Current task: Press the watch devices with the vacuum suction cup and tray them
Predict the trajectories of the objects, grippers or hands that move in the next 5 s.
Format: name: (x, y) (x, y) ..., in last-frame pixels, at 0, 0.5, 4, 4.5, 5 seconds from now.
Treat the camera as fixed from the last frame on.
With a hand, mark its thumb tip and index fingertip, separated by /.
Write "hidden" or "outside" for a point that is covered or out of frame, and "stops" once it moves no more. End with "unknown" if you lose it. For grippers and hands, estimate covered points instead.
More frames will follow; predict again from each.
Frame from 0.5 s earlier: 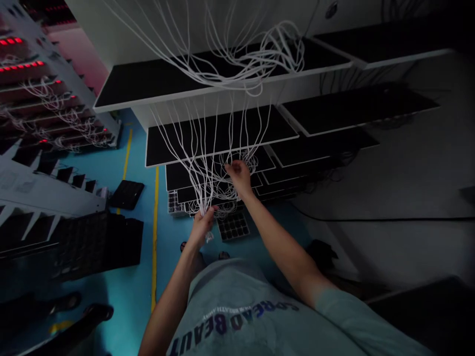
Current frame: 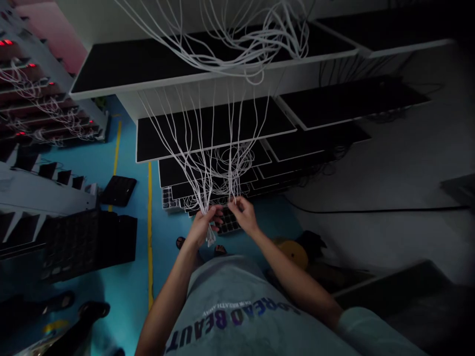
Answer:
bundle of white charging cables: (212, 170) (213, 171) hidden hidden (197, 173)
right hand: (229, 204)/(231, 207) (224, 224)/(219, 219) unknown

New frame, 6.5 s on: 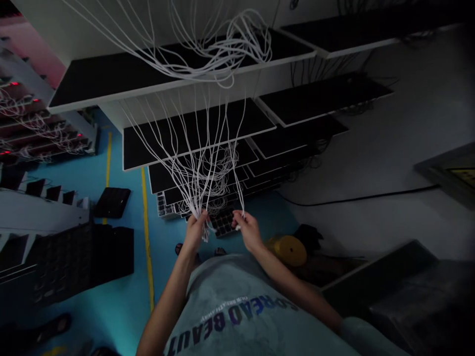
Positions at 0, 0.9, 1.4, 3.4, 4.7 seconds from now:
bundle of white charging cables: (197, 168) (202, 172) (204, 173) (200, 189) (191, 172)
left hand: (209, 210)/(208, 215) (216, 212)/(215, 218) (217, 213)/(215, 213) (210, 214)/(212, 217) (197, 221)/(199, 227)
right hand: (234, 213)/(233, 213) (220, 220)/(220, 222) (227, 221)/(226, 220) (219, 248)/(217, 239) (190, 210)/(191, 209)

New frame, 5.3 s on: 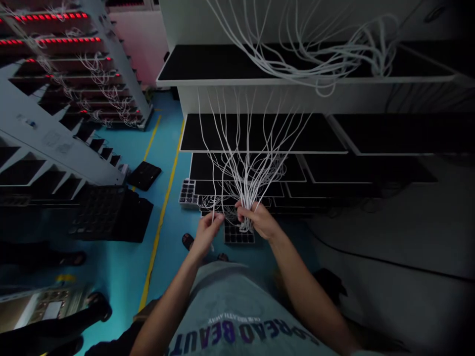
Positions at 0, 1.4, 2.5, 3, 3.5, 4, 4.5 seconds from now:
left hand: (224, 215)/(223, 218) (232, 211)/(231, 215) (224, 214)/(220, 216) (225, 213)/(221, 221) (245, 221)/(240, 219) (223, 216)/(221, 221) (213, 213)/(208, 216)
right hand: (238, 207)/(238, 206) (243, 202)/(244, 207) (248, 204)/(245, 205) (251, 202)/(252, 207) (236, 209)/(238, 209) (251, 202)/(252, 211) (251, 202)/(253, 209)

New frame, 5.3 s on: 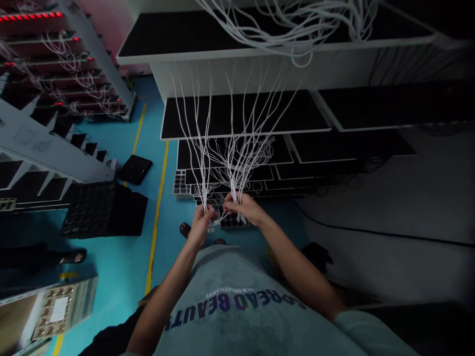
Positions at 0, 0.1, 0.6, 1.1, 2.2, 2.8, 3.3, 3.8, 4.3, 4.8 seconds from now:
left hand: (216, 208)/(211, 210) (221, 215)/(213, 213) (223, 225)/(219, 212) (218, 226)/(219, 212) (228, 197)/(224, 203) (232, 201)/(229, 200) (220, 197)/(217, 204) (227, 200)/(222, 203) (223, 203)/(221, 206) (232, 210)/(227, 208)
right hand: (226, 201)/(229, 199) (227, 200)/(229, 199) (226, 195)/(227, 195) (230, 190)/(230, 190) (230, 204)/(233, 205) (226, 201)/(227, 204) (242, 200)/(244, 203) (244, 197)/(246, 200) (239, 202)/(237, 199) (230, 204)/(231, 202)

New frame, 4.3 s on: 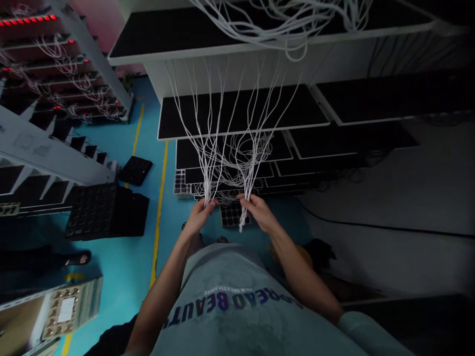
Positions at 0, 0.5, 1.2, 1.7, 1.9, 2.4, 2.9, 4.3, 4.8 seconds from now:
left hand: (221, 203)/(219, 205) (230, 209)/(226, 207) (230, 211)/(225, 209) (210, 193)/(211, 197) (216, 195)/(215, 198) (222, 202)/(221, 204) (223, 201)/(218, 206) (224, 199)/(221, 205) (229, 209)/(229, 203)
right hand: (237, 200)/(236, 198) (229, 203)/(230, 200) (227, 197)/(227, 199) (239, 197)/(242, 201) (243, 196)/(245, 200) (238, 194)/(232, 198) (236, 195)/(232, 198) (249, 192)/(240, 197) (227, 204)/(227, 199)

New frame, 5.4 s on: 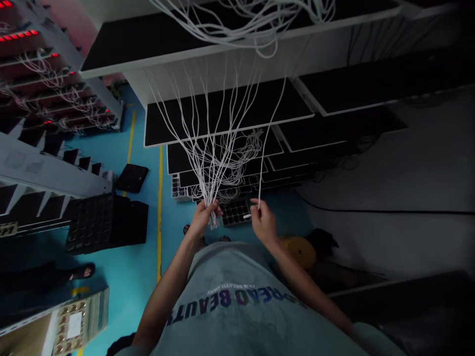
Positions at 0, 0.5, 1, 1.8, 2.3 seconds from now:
bundle of white charging cables: (212, 158) (215, 157) (211, 156) (207, 125) (204, 119)
left hand: (220, 201)/(218, 203) (229, 206)/(226, 214) (193, 226)/(197, 219) (228, 178)/(232, 168) (201, 136)/(203, 136)
right hand: (250, 207)/(246, 203) (226, 210)/(227, 206) (200, 200)/(206, 203) (265, 174)/(269, 180) (235, 98)/(228, 105)

